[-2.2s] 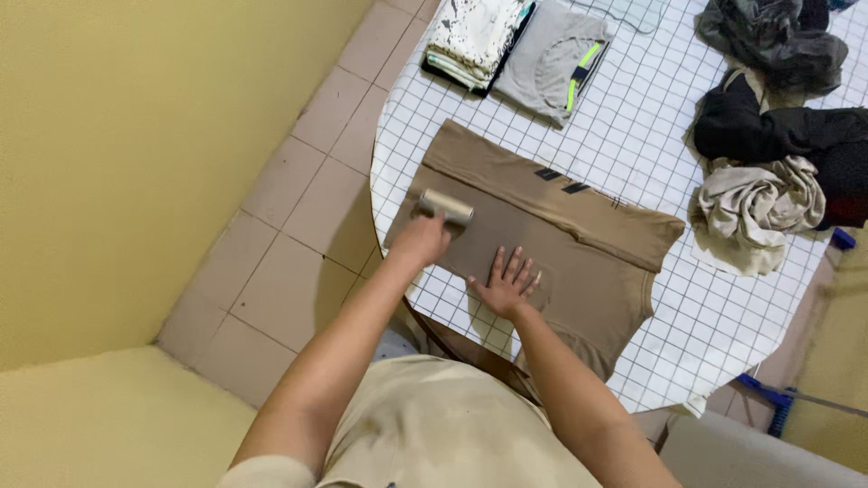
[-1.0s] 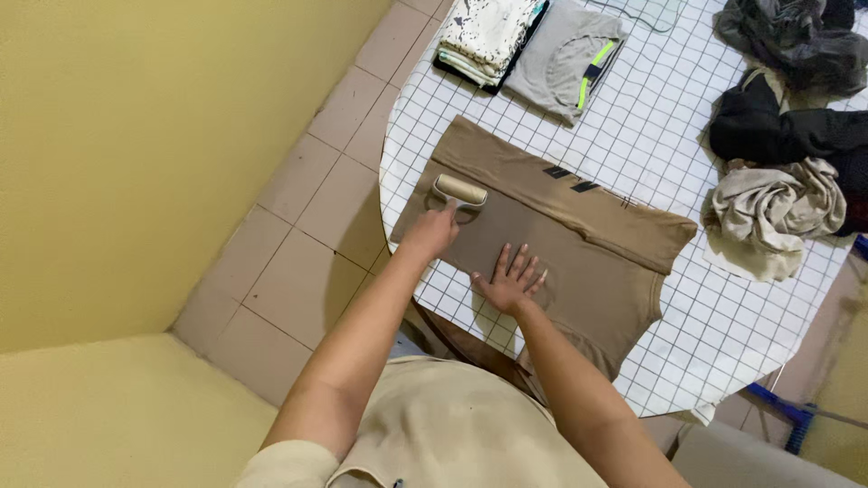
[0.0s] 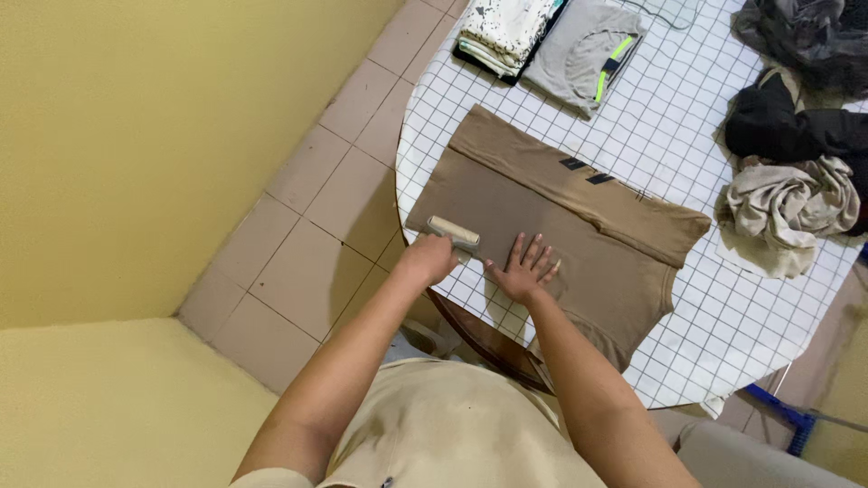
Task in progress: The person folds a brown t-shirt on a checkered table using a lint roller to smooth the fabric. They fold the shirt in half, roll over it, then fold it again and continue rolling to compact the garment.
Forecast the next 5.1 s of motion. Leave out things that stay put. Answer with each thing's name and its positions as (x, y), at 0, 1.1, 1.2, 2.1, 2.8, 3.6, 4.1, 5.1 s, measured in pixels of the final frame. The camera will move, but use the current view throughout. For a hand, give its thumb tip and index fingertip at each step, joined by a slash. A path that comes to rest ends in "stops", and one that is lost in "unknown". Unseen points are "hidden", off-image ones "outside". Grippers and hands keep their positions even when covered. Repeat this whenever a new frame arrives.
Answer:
lint roller with grey handle: (449, 237) (414, 215) (420, 204) (434, 164) (441, 145) (423, 184) (411, 222) (587, 335)
left hand: (455, 254)/(445, 240) (415, 240)/(413, 225) (417, 230)/(416, 207) (432, 195)/(429, 176) (436, 175)/(436, 153) (422, 212)/(415, 200) (410, 243)/(405, 227) (544, 352)/(553, 315)
right hand: (484, 262)/(521, 234) (462, 238)/(487, 209) (461, 240)/(488, 210) (455, 242)/(484, 213) (456, 240)/(484, 212) (454, 243)/(481, 213) (457, 243)/(482, 213) (565, 398)/(583, 389)

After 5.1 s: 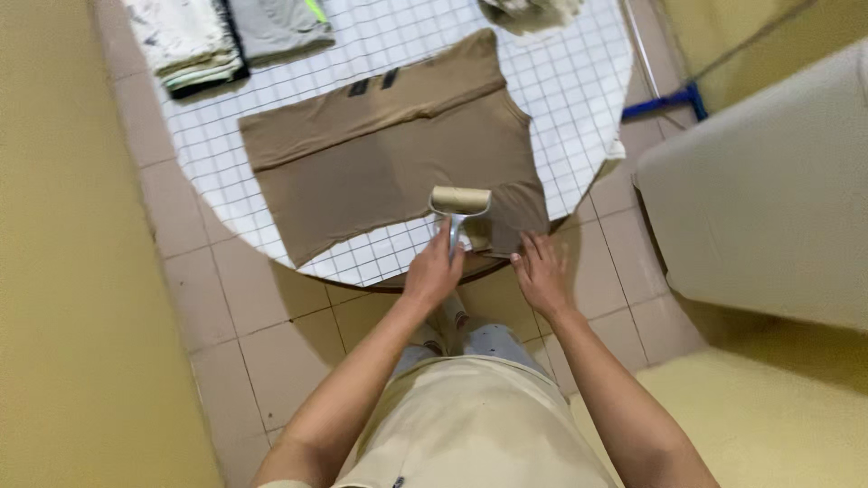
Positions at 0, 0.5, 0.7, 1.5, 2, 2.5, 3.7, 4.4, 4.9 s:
lint roller with grey handle: (458, 210) (550, 190) (570, 144) (598, 52) (598, 52) (598, 52) (582, 157) (574, 181) (560, 156)
brown t-shirt: (400, 156) (400, 156) (400, 156) (427, 150) (430, 157) (421, 103) stops
left hand: (459, 249)/(442, 217) (538, 253)/(531, 215) (514, 213)/(503, 182) (348, 144)/(333, 122) (293, 127)/(290, 127) (409, 137)/(391, 114) (507, 217)/(504, 189) (506, 221)/(501, 193) (506, 222)/(500, 196)
right hand: (514, 259)/(523, 239) (543, 226)/(541, 220) (565, 177)/(567, 169) (508, 72)/(506, 47) (487, 46)/(485, 43) (491, 112)/(495, 85) (585, 199)/(583, 167) (568, 209)/(568, 182) (557, 178)/(558, 154)

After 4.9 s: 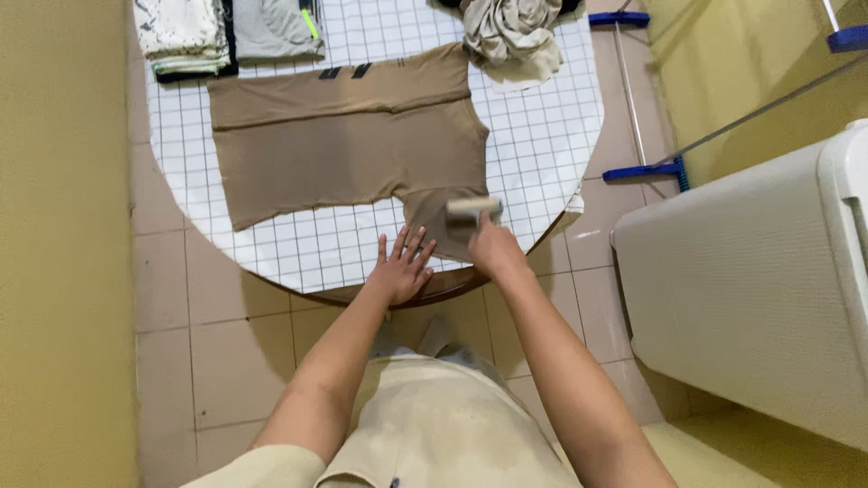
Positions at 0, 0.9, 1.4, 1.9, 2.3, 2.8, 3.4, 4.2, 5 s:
lint roller with grey handle: (477, 214) (475, 199) (480, 236) (481, 244) (481, 248) (443, 235) (438, 235) (432, 212) (431, 212)
left hand: (431, 269)/(433, 242) (433, 270)/(435, 243) (434, 270)/(435, 241) (434, 268)/(435, 239) (430, 266)/(430, 236) (392, 252)/(377, 221) (389, 256)/(376, 225) stops
right hand: (479, 234)/(489, 211) (476, 230)/(488, 208) (482, 250)/(488, 231) (483, 269)/(494, 244) (483, 276)/(494, 249) (444, 261)/(457, 235) (437, 254)/(447, 230) (430, 232)/(441, 207) (429, 234)/(438, 219)

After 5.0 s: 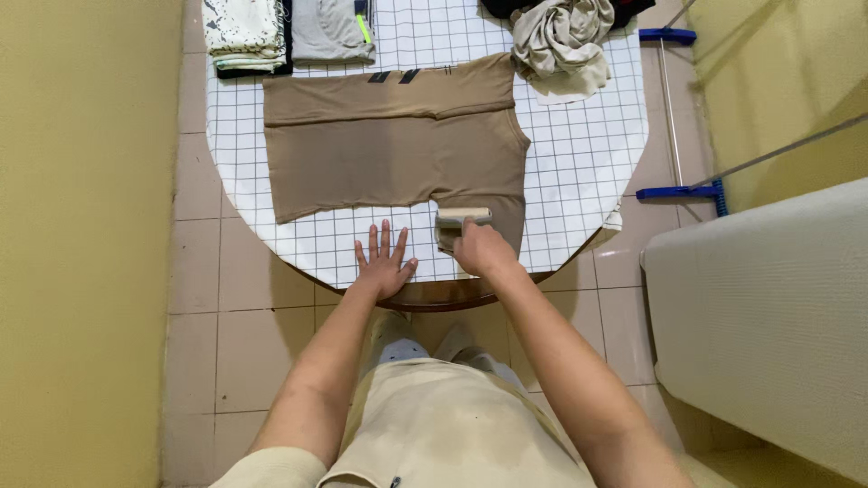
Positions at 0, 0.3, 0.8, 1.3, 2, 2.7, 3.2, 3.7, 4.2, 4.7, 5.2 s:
lint roller with grey handle: (464, 218) (463, 236) (464, 244) (469, 251) (573, 204) (595, 193) (595, 193) (595, 193) (595, 193) (595, 193) (588, 215)
brown t-shirt: (401, 146) (401, 146) (401, 146) (401, 146) (401, 146) (414, 148) (430, 148) (421, 159) (424, 160) (414, 173) (414, 173)
left hand: (416, 261)/(405, 230) (416, 262)/(405, 230) (416, 260)/(404, 227) (414, 258)/(402, 226) (442, 262)/(451, 242) (468, 242)/(472, 236) (464, 185)/(458, 187) (477, 179)/(469, 184) (484, 199)/(477, 172) (479, 245)/(489, 220) (491, 248)/(495, 220)
right hand: (461, 239)/(470, 226) (460, 259)/(470, 238) (460, 270)/(470, 249) (467, 269)/(477, 249) (551, 233)/(586, 221) (533, 256)/(534, 265) (542, 181)/(550, 179) (530, 166)/(537, 167) (530, 187)/(533, 174) (538, 228)/(539, 215) (576, 238)/(588, 240)

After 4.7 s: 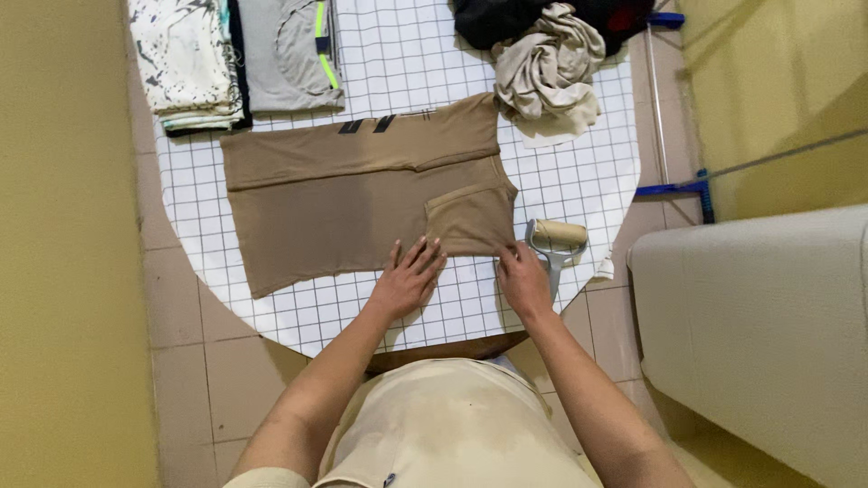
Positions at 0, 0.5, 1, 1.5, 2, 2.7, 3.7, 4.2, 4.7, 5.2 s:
lint roller with grey handle: (557, 248) (552, 252) (493, 264) (488, 243) (483, 221) (480, 206) (486, 229) (493, 261) (496, 266) (443, 258)
left hand: (438, 282)/(448, 252) (451, 285)/(455, 252) (450, 290)/(454, 253) (449, 292)/(454, 255) (448, 293)/(453, 255) (447, 292)/(452, 256) (450, 291)/(454, 253) (450, 290)/(455, 252) (418, 267)/(414, 241) (393, 266)/(379, 233)
right hand: (499, 264)/(500, 249) (541, 271)/(555, 269) (498, 282)/(509, 265) (496, 260)/(505, 250) (490, 235)/(496, 228) (485, 224)/(495, 206) (493, 244)/(502, 236) (498, 274)/(508, 273) (503, 278)/(512, 267) (449, 275)/(456, 257)

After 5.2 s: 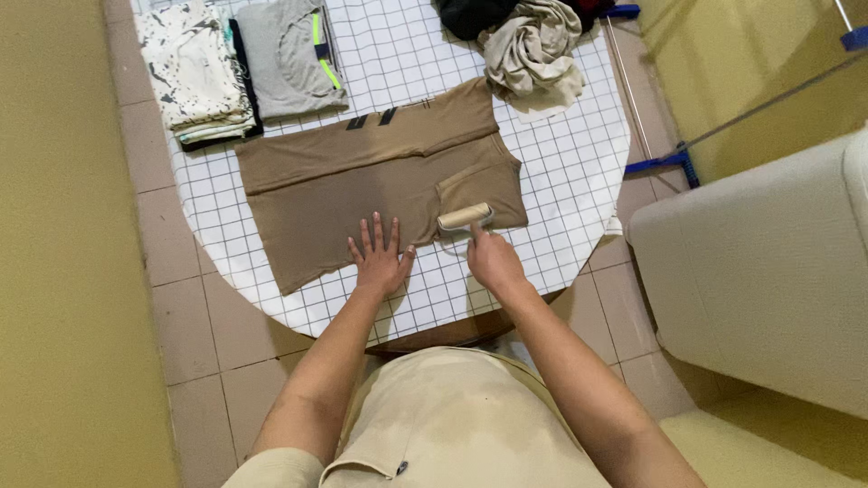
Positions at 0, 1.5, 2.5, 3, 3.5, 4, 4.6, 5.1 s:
lint roller with grey handle: (468, 222) (455, 189) (462, 223) (466, 228) (472, 242) (569, 173) (578, 177) (578, 177)
left hand: (415, 250)/(396, 221) (410, 259)/(393, 229) (411, 261)/(393, 230) (411, 261)/(393, 229) (412, 260)/(394, 229) (423, 269)/(410, 241) (344, 286)/(347, 259) (308, 300)/(312, 281)
right hand: (473, 245)/(477, 230) (455, 208)/(461, 191) (472, 233)/(473, 233) (470, 241)/(472, 239) (476, 256)/(480, 242) (570, 193)/(583, 179) (505, 238)/(505, 217) (510, 228)/(510, 219)

